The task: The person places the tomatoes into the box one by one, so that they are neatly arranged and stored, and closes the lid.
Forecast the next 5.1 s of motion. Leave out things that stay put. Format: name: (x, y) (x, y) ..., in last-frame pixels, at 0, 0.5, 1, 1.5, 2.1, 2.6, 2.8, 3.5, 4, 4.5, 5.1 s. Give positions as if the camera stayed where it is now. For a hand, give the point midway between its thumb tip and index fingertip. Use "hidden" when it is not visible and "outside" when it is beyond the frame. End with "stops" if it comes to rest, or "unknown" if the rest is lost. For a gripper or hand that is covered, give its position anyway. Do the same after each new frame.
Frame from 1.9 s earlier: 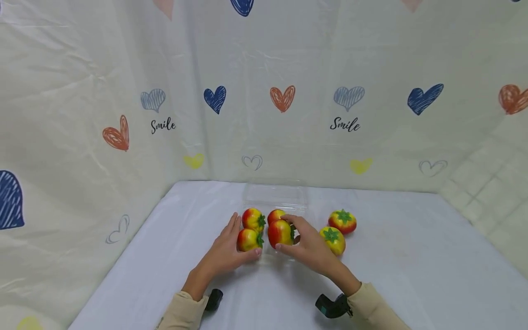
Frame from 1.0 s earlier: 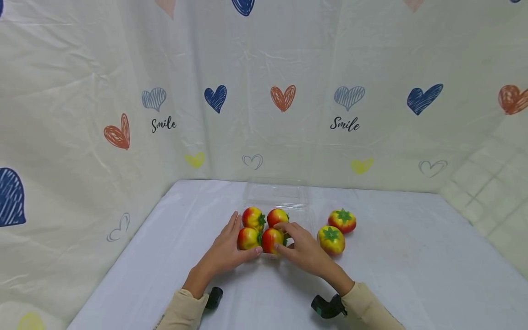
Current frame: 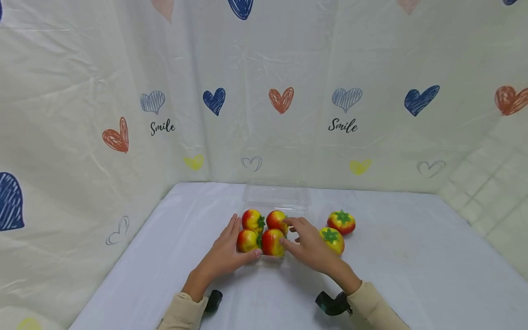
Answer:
red and yellow tomato: (341, 223) (341, 223) (341, 223) (341, 223) (343, 221) (349, 220) (352, 218) (333, 205) (308, 215) (302, 220) (300, 222)
right hand: (287, 232) (301, 219) (333, 207) (350, 216) (348, 225) (355, 222) (357, 217) (341, 204) (318, 215) (311, 220) (307, 223)

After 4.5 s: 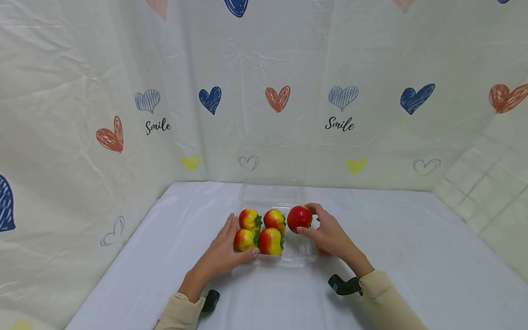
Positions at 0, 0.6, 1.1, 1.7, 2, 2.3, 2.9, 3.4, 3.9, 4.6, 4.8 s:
right hand: (308, 219) (304, 222) (305, 223) (303, 224) (303, 224) (303, 223) (308, 212) (321, 208) (331, 219) (327, 239) (326, 242)

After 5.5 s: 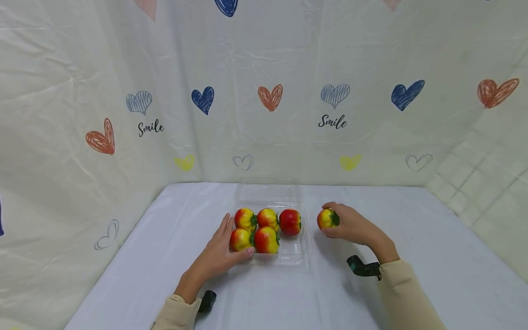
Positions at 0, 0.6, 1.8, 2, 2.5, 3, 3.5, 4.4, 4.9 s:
red and yellow tomato: (328, 219) (316, 213) (295, 238) (293, 240) stops
right hand: (329, 223) (319, 209) (300, 239) (298, 241) (296, 240) (299, 231) (313, 208) stops

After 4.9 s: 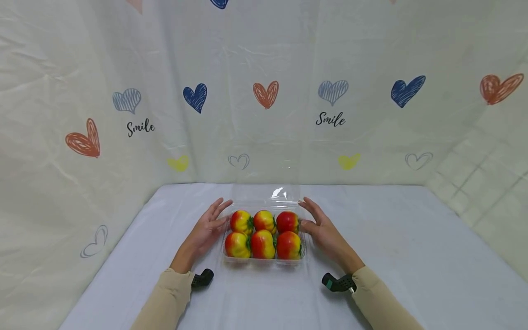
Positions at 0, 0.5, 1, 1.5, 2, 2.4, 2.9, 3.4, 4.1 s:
clear plastic box with hinged lid: (264, 223) (264, 220) (264, 230) (263, 233) stops
left hand: (230, 207) (233, 206) (232, 214) (230, 215) (227, 226) (226, 242) (227, 248) stops
right hand: (308, 210) (309, 210) (311, 213) (313, 214) (314, 233) (313, 247) (317, 264) stops

